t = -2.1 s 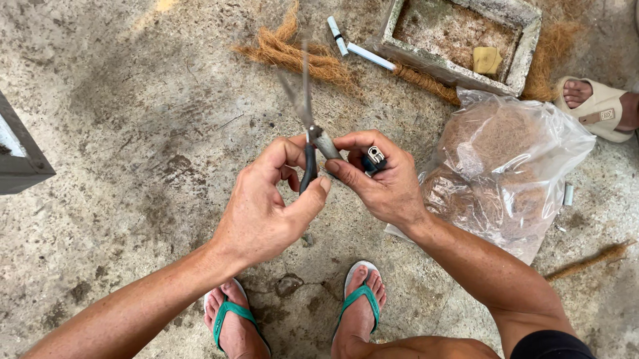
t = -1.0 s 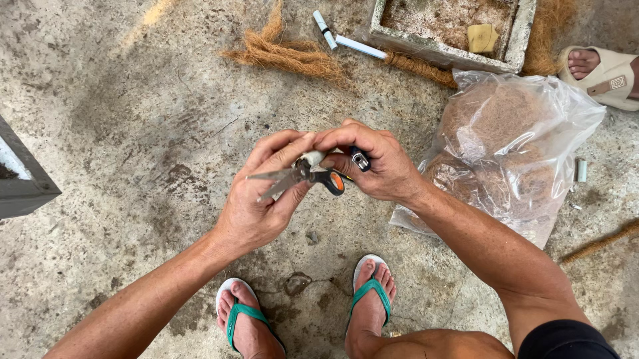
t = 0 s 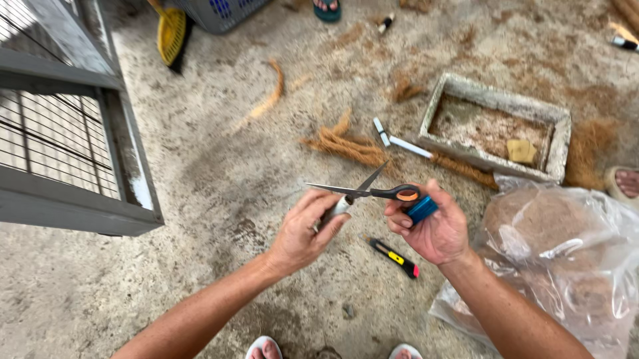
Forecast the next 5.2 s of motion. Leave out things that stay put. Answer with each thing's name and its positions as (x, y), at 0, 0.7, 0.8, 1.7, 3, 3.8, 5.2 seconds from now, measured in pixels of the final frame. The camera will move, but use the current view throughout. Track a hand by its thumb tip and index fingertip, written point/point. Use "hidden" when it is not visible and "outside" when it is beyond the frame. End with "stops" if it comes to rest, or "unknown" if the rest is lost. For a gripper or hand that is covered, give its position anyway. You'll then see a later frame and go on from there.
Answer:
scissors with one black-orange handle and one gray pipe handle: (357, 193) (321, 188) (314, 195) (327, 201) (342, 213) stops
blue lighter: (421, 208) (380, 227) (369, 225) (348, 223) (350, 225) (352, 225) (373, 217)
left hand: (347, 220)/(343, 197) (312, 216)/(319, 214) (308, 221)/(315, 221) (318, 236)/(328, 230) (324, 241)/(333, 243) (326, 237)/(337, 244) (326, 235)/(338, 245)
right hand: (435, 186)/(402, 195) (372, 230)/(369, 222) (362, 234)/(353, 226) (346, 230)/(336, 230) (363, 214)/(354, 235) (377, 211)/(352, 236) (378, 222)/(361, 218)

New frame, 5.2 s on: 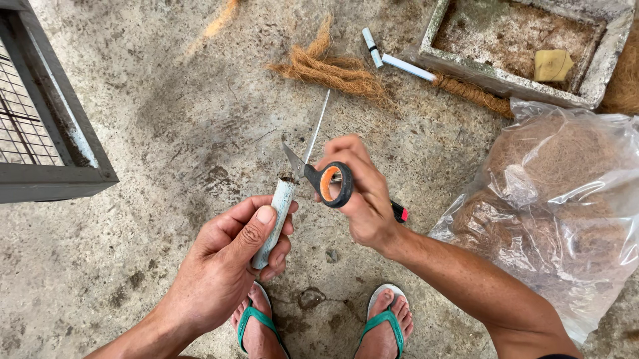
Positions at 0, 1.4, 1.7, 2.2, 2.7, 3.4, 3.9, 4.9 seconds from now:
scissors with one black-orange handle and one gray pipe handle: (301, 173) (306, 188) (304, 185) (299, 184) (314, 202) (291, 177) (275, 169) (278, 167)
blue lighter: (334, 179) (345, 214) (343, 207) (342, 209) (352, 228) (342, 181) (309, 179) (330, 192)
left hand: (268, 209)/(292, 214) (274, 230)/(306, 225) (274, 227)/(305, 226) (261, 221)/(294, 225) (280, 240)/(310, 235) (265, 224)/(283, 212) (261, 213)/(268, 203) (272, 218)/(266, 197)
right hand: (334, 192)/(325, 178) (333, 231)/(339, 209) (336, 223)/(337, 204) (335, 226)/(340, 204) (336, 239)/(346, 221) (351, 190)/(351, 170) (303, 202)/(298, 190) (305, 204)/(303, 157)

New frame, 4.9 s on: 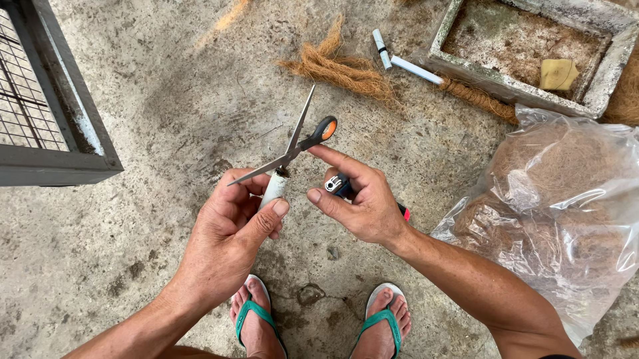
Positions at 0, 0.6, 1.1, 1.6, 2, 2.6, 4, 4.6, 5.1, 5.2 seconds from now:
scissors with one black-orange handle and one gray pipe handle: (288, 159) (301, 168) (298, 167) (305, 180) (310, 183) stops
blue lighter: (337, 185) (349, 175) (334, 188) (337, 198) (329, 204) stops
left hand: (280, 208)/(274, 188) (251, 190)/(285, 192) (254, 201)/(280, 192) (261, 210)/(287, 198) (266, 214)/(291, 203) (269, 219)/(294, 204) stops
right hand: (312, 196)/(312, 150) (322, 187)/(321, 149) (332, 198)/(319, 197) (350, 186)/(329, 206) (341, 191)/(324, 209) (339, 189)/(318, 206) stops

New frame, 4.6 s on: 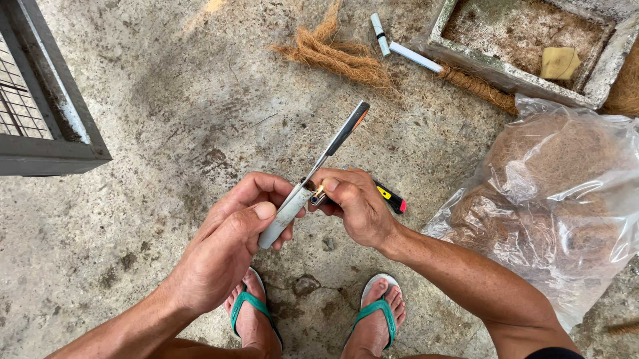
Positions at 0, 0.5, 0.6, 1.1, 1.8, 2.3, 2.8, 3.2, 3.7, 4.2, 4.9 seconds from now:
scissors with one black-orange handle and one gray pipe handle: (309, 177) (309, 177) (309, 177) (309, 176) (313, 175) (316, 184) (321, 200) (321, 204) (320, 206) (312, 187) (316, 189)
blue lighter: (321, 198) (323, 196) (323, 197) (334, 184) (362, 232) (357, 228) (363, 232) (361, 234) (361, 235) (373, 210) (348, 235)
left hand: (264, 208)/(292, 194) (262, 208)/(291, 196) (263, 207)/(291, 196) (260, 207)/(290, 195) (253, 210)/(292, 194) (263, 226)/(298, 209) (272, 240)/(302, 225) (273, 246)/(303, 230) (273, 246)/(302, 230) (254, 219)/(293, 209) (271, 230)/(298, 213)
right hand: (330, 183)/(313, 205) (333, 180)/(312, 201) (333, 180)/(312, 201) (346, 178)/(319, 190) (348, 240)/(364, 221) (346, 238)/(356, 223) (352, 243)/(357, 223) (351, 246)/(355, 223) (349, 247)/(353, 225) (363, 227)/(364, 201) (339, 250)/(344, 223)

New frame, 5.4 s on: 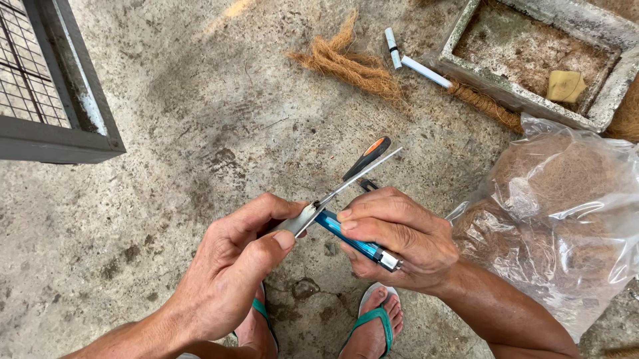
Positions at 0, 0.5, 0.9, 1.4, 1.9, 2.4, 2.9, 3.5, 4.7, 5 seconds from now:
scissors with one black-orange handle and one gray pipe handle: (323, 201) (319, 187) (313, 184) (327, 196) (328, 201) (330, 203) (333, 203) (323, 184) (321, 188) (323, 182)
blue lighter: (357, 239) (395, 202) (357, 190) (352, 210) (342, 217) (339, 216) (340, 215) (360, 211) (358, 218) (357, 212)
left hand: (283, 242)/(305, 224) (265, 214)/(300, 206) (249, 201)/(294, 203) (261, 207)/(307, 215) (267, 209)/(309, 219) (268, 212)/(312, 223) (271, 211)/(314, 222) (257, 196)/(301, 207) (253, 213)/(299, 211) (292, 227)/(301, 209)
right hand: (342, 255)/(348, 225) (389, 212)/(387, 193) (347, 204)/(334, 192) (361, 202)/(343, 216) (355, 204)/(332, 212) (354, 203)/(334, 215) (352, 201)/(335, 220) (369, 217)/(351, 197) (351, 236)/(353, 208) (348, 231)/(350, 203)

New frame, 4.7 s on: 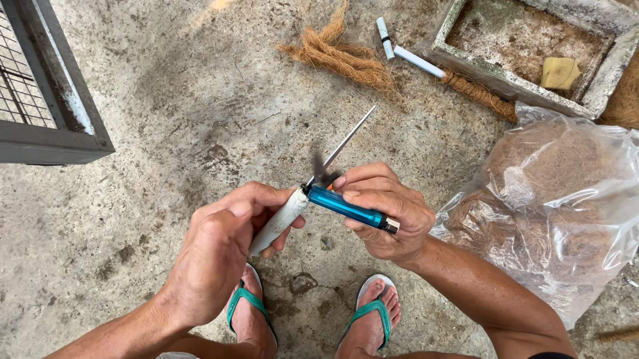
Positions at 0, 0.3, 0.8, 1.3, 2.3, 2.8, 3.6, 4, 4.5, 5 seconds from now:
scissors with one black-orange handle and one gray pipe handle: (313, 179) (316, 174) (320, 178) (320, 180) (322, 194) (327, 182) (316, 187) (311, 177) (313, 172) (311, 189)
blue lighter: (352, 209) (351, 204) (353, 203) (368, 196) (346, 224) (356, 197) (341, 210) (335, 196) (358, 192) (341, 208)
left hand: (245, 207)/(293, 204) (286, 221)/(295, 202) (288, 225)/(299, 207) (296, 220)/(305, 213) (298, 227)/(302, 225) (302, 223)/(313, 215) (296, 220)/(308, 213) (293, 212)/(302, 203) (288, 203)/(308, 208) (291, 224)/(299, 209)
right hand: (345, 227)/(346, 199) (343, 222)/(344, 194) (344, 220)/(347, 193) (367, 206)/(365, 182) (330, 239)/(334, 211) (353, 210)/(356, 178) (329, 234)/(331, 205) (330, 209)/(327, 186) (353, 205)/(353, 181) (325, 223)/(328, 196)

